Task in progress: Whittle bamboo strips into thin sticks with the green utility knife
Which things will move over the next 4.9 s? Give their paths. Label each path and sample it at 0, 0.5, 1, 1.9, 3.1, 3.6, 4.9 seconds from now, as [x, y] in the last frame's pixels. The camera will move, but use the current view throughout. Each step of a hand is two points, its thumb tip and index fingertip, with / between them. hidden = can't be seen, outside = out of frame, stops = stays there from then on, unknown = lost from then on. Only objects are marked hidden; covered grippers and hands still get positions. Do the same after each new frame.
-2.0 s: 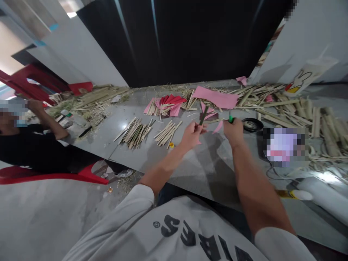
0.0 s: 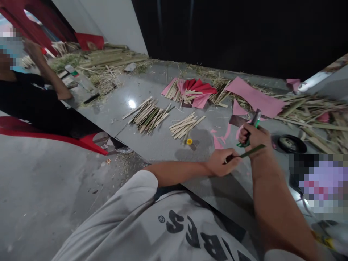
green utility knife: hidden [258, 155] [249, 157] [242, 154] [240, 169] [242, 169] [283, 231]
flat green-backed bamboo strip: [246, 154] [231, 159] [229, 155] [217, 157] [215, 158] [226, 156] [221, 159]
left hand: [243, 162]/[238, 163] [242, 164]/[231, 161] [234, 156]/[225, 153] [228, 153]/[224, 150] [228, 156]/[226, 150] [233, 156]/[227, 154] [229, 163]/[228, 159]

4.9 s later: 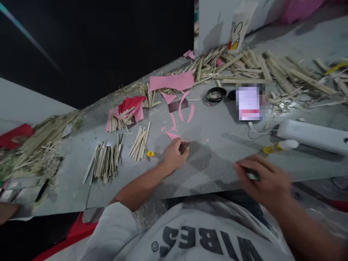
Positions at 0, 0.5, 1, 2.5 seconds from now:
green utility knife: [252, 175] hidden hidden [205, 110]
flat green-backed bamboo strip: [182, 149] [181, 159] stops
yellow glue stick: [279, 146] hidden hidden [191, 110]
small yellow glue cap: [151, 154] [151, 154] [154, 133] [160, 109]
left hand: [189, 147]/[188, 143] [154, 155]/[145, 144] [160, 133]/[153, 131] [152, 102]/[158, 112]

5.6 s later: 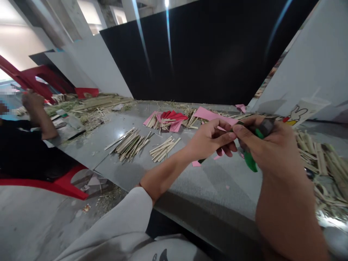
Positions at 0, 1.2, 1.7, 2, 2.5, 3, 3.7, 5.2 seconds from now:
green utility knife: hidden [275, 170] [269, 164] [265, 161] [259, 156] [251, 149] [256, 154] [248, 147]
flat green-backed bamboo strip: [219, 143] [251, 144] [235, 141] [237, 143] [242, 134] [239, 134] [235, 135] [231, 127]
left hand: [249, 135]/[231, 132] [245, 150]/[251, 141] [249, 154]/[241, 140] [265, 164]/[238, 141] [266, 149]/[242, 135] unknown

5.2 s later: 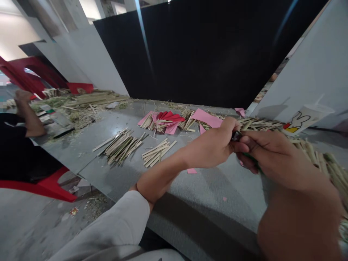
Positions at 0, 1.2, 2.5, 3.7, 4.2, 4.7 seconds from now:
green utility knife: [251, 159] [252, 164] [250, 159] [239, 155] [248, 162] [255, 169]
flat green-backed bamboo strip: [234, 136] [231, 137] [228, 132] [223, 125] [223, 123] [224, 138]
left hand: [249, 147]/[233, 136] [242, 144]/[231, 135] [252, 135]/[229, 133] [240, 127]/[222, 125] [231, 120]/[229, 124] [250, 153]/[224, 151]
right hand: [238, 143]/[248, 159] [235, 149]/[244, 160] [229, 133]/[241, 151] [225, 124]/[230, 143] [233, 132]/[234, 153] [227, 145]/[241, 168]

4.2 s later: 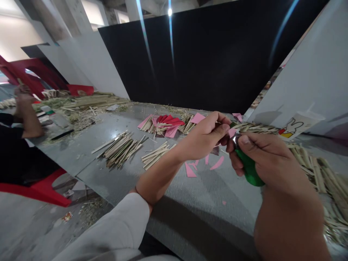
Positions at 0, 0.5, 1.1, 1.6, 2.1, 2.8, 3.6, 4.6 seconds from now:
green utility knife: [247, 164] [254, 170] [250, 167] [250, 166] [258, 163] [257, 169] [248, 164] [252, 164]
flat green-backed bamboo strip: [223, 127] [224, 141] [227, 137] [223, 137] [222, 126] [223, 141] [217, 137] [222, 137]
left hand: [230, 124]/[228, 128] [249, 156]/[225, 153] [245, 144]/[224, 149] [251, 143]/[222, 148] [227, 128]/[227, 126] [237, 149]/[229, 143] [235, 136]/[223, 138] [233, 140]/[227, 140]
right hand: [233, 135]/[234, 156] [228, 148]/[240, 170] [226, 138]/[240, 157] [227, 138]/[237, 157] [241, 133]/[241, 154] [233, 142]/[243, 169] [228, 135]/[234, 152] [232, 136]/[235, 156]

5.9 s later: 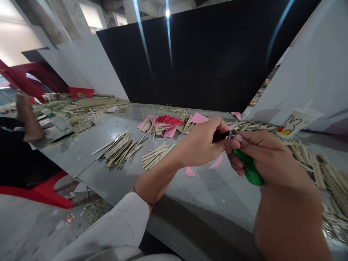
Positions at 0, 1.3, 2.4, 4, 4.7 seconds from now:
green utility knife: [246, 162] [247, 162] [244, 159] [266, 143] [336, 164]
flat green-backed bamboo strip: [219, 136] [219, 135] [221, 131] [214, 129] [235, 127]
left hand: [251, 144]/[222, 138] [249, 146]/[221, 138] [228, 130]/[230, 133] [187, 102]/[182, 110] [217, 129]/[220, 132]
right hand: [227, 137]/[235, 154] [225, 138]/[233, 153] [229, 133]/[227, 147] [242, 138]/[243, 141] [285, 152]/[284, 142]

